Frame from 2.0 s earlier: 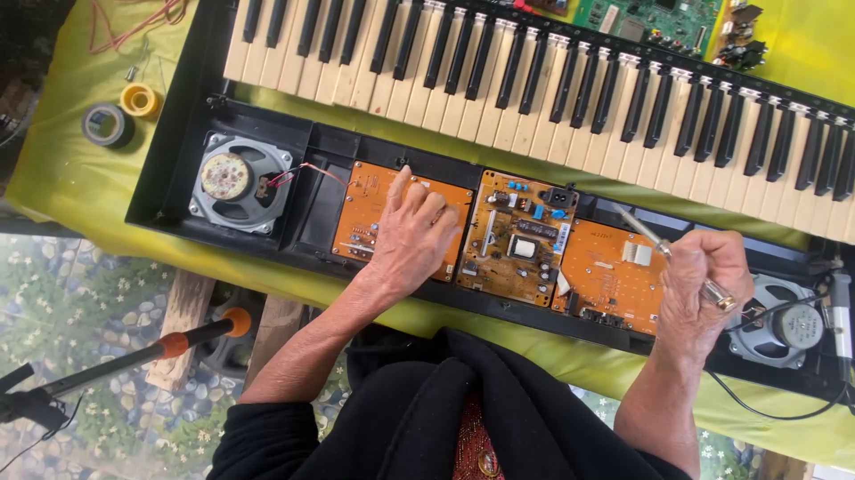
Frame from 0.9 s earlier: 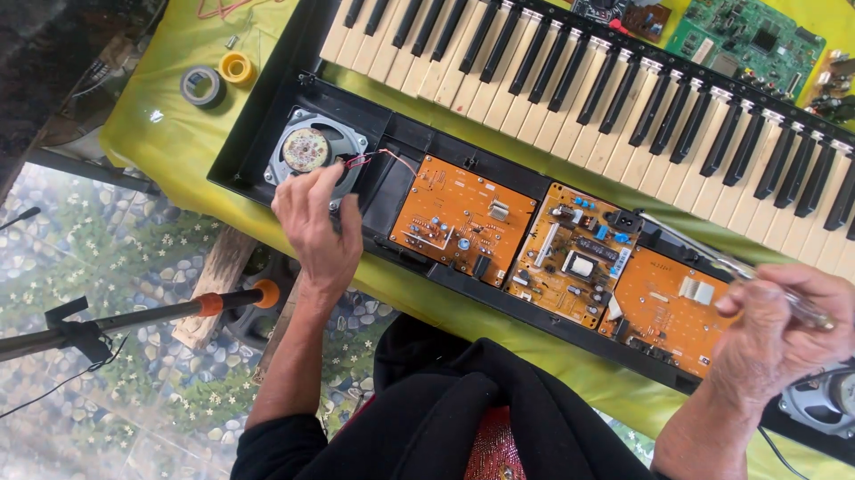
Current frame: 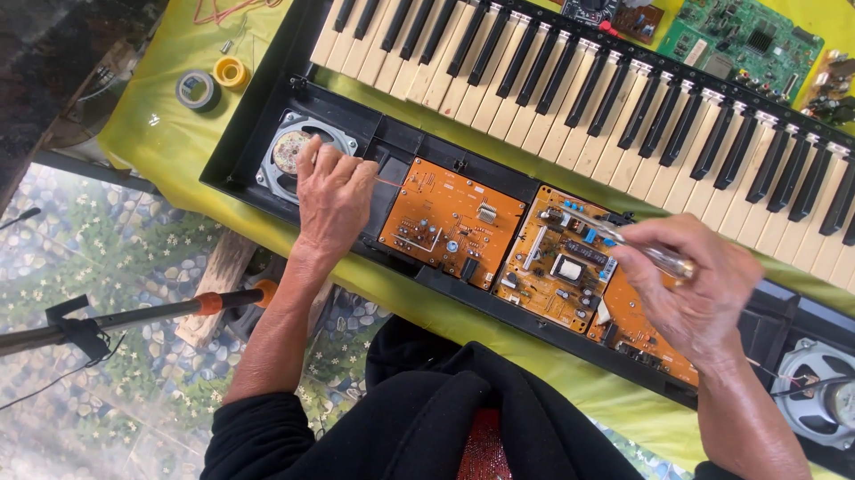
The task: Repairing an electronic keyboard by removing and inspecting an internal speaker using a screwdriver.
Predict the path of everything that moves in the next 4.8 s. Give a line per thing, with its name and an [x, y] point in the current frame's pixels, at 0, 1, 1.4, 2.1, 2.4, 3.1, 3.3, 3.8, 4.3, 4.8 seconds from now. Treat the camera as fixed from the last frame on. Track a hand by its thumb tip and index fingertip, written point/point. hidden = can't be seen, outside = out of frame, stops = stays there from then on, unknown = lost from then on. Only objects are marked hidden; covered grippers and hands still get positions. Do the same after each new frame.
clear-handled screwdriver: [631, 243] [455, 151] [422, 135] [368, 126] [370, 125] [356, 130] [335, 118] [327, 96] [318, 100] [316, 104]
left hand: [371, 161]/[370, 165] [430, 243]/[412, 211] [405, 236]/[401, 223] [365, 222]/[365, 216] [368, 221]/[369, 216] [363, 219]/[366, 213] [326, 189]/[323, 168] [346, 125]/[335, 131] [342, 121]/[333, 130] [343, 119]/[326, 137]
right hand: [621, 248]/[631, 237] [445, 150]/[447, 139] [414, 130]/[416, 128] [347, 132]/[351, 124] [349, 130]/[351, 123] [342, 137]/[350, 130] [326, 126]/[337, 122] [316, 116]/[321, 97] [296, 106]/[303, 91] [297, 107]/[300, 99]

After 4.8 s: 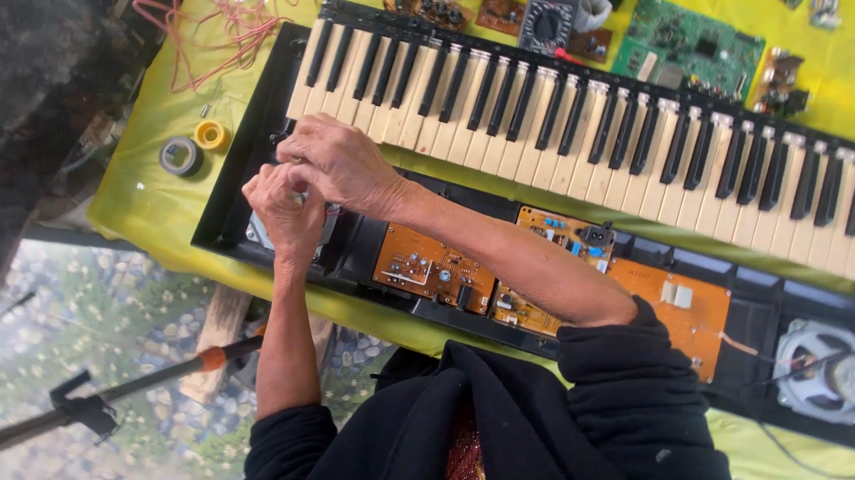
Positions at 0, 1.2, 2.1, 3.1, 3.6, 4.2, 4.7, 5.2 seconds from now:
clear-handled screwdriver: [299, 165] [292, 179] [301, 188] [301, 178] [293, 171] [301, 160] [295, 168] [293, 170]
left hand: [326, 173]/[312, 191] [307, 186]/[309, 195] [346, 225]/[336, 212] [314, 191]/[320, 202] [325, 177]/[318, 196] [318, 175]/[309, 190] stops
right hand: [281, 171]/[283, 164] [273, 187]/[285, 166] [302, 197]/[312, 196] [291, 192]/[296, 172] [281, 184]/[284, 166] [276, 164]/[286, 154] [275, 178]/[283, 160] [277, 182]/[278, 173]

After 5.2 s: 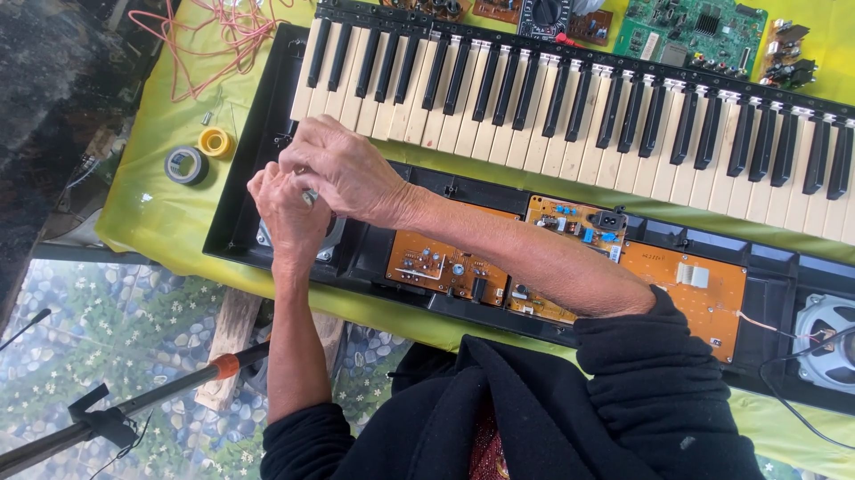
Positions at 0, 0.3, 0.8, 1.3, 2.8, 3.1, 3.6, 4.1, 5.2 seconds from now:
clear-handled screwdriver: [302, 169] [309, 167] [311, 154] [319, 146] [469, 119] [391, 95] [246, 142] [241, 149] [245, 159]
left hand: [329, 178]/[315, 189] [335, 183]/[325, 192] [339, 193]/[328, 189] [345, 191]/[333, 190] [462, 187]/[468, 184] [354, 168]/[366, 158] [270, 162]/[277, 158] [265, 168]/[274, 159] [259, 170]/[277, 187]
right hand: [287, 182]/[288, 172] [294, 181]/[302, 172] [315, 171]/[308, 163] [329, 163]/[321, 146] [474, 108]/[483, 97] [391, 84]/[394, 68] [262, 163]/[241, 132] [260, 172]/[238, 144] [243, 180]/[241, 146]

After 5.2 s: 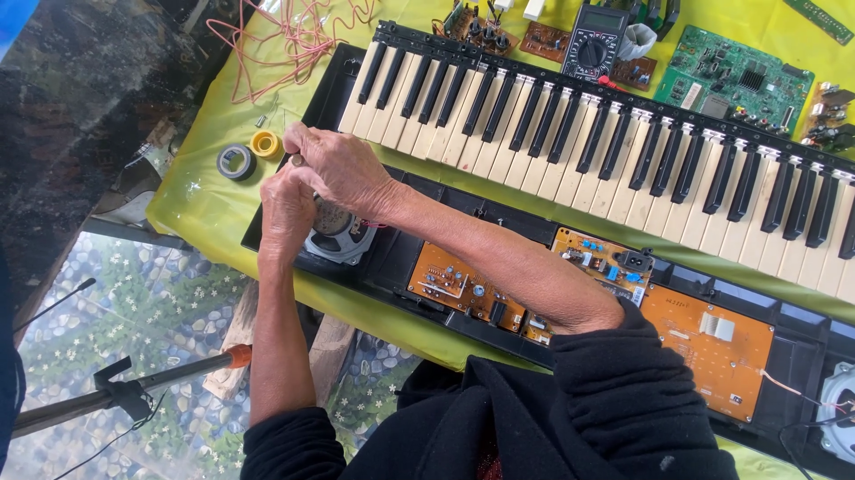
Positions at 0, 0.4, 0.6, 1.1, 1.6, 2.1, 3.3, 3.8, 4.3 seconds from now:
clear-handled screwdriver: [297, 161] [288, 152] [278, 153] [275, 156] [287, 147] [289, 159] [300, 150] [284, 157] [284, 159]
left hand: [305, 172]/[319, 189] [299, 180]/[305, 182] [298, 170]/[301, 177] [313, 177]/[309, 191] [312, 174]/[314, 183] [320, 175]/[313, 187] [320, 178]/[308, 187] [317, 181]/[306, 184] [321, 176]/[308, 176]
right hand: [291, 180]/[294, 149] [281, 163]/[283, 150] [272, 163]/[269, 155] [272, 165]/[263, 158] [283, 167]/[276, 134] [273, 169]/[280, 150] [295, 148]/[308, 140] [287, 161]/[293, 157] [286, 162]/[288, 153]

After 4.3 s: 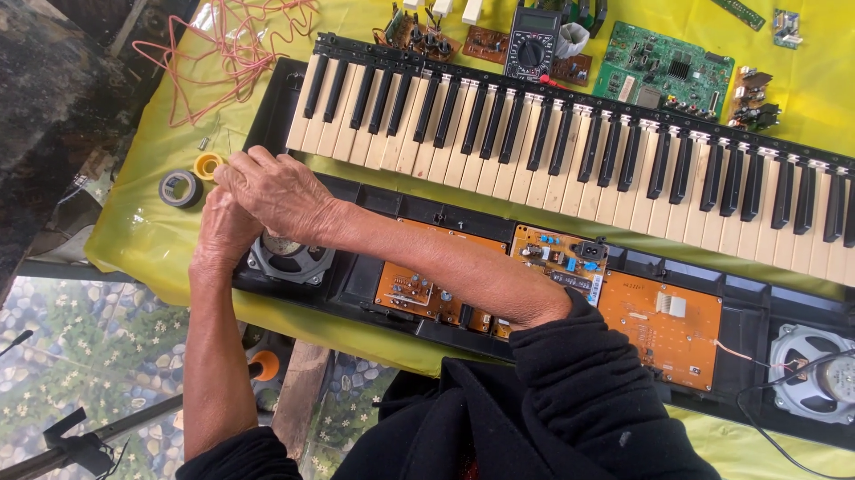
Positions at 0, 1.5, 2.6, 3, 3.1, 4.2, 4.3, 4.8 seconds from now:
clear-handled screwdriver: [227, 181] [462, 152] [261, 227] [202, 248] [203, 252] [201, 245] [207, 239] [183, 246]
left hand: [275, 194]/[260, 195] [462, 223]/[463, 223] [335, 233]/[332, 211] [240, 257]/[239, 273] [238, 259]/[235, 276] [241, 258]/[238, 271] [237, 256]/[236, 273] [246, 247]/[250, 264]
right hand: [230, 184]/[231, 176] [484, 145]/[471, 130] [316, 205]/[293, 209] [211, 260]/[198, 247] [212, 261]/[195, 251] [211, 261]/[200, 249] [208, 259]/[199, 231] [181, 263]/[180, 245]

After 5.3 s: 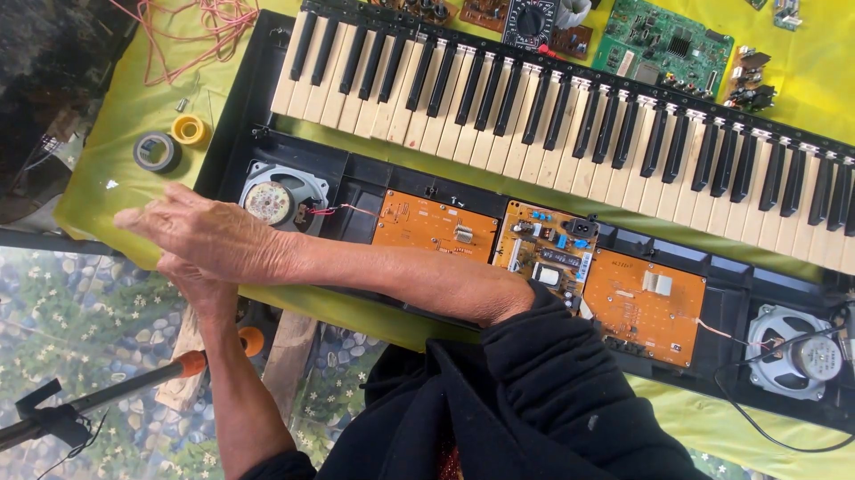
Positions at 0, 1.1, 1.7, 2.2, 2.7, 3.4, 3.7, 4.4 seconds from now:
clear-handled screwdriver: [139, 221] hidden hidden hidden hidden [175, 216] [194, 205] [399, 131]
left hand: [262, 197]/[262, 212] [241, 267]/[234, 271] [230, 274]/[219, 273] [224, 217]/[207, 211] [228, 228]/[211, 220] [232, 225]/[217, 225] [233, 229]/[224, 240] [220, 229]/[217, 242]
right hand: [165, 224]/[116, 219] [164, 231]/[144, 244] [154, 231]/[144, 221] [154, 241]/[145, 226] [154, 235]/[149, 212] [184, 218]/[178, 205] [190, 224]/[186, 198] [387, 126]/[387, 121]

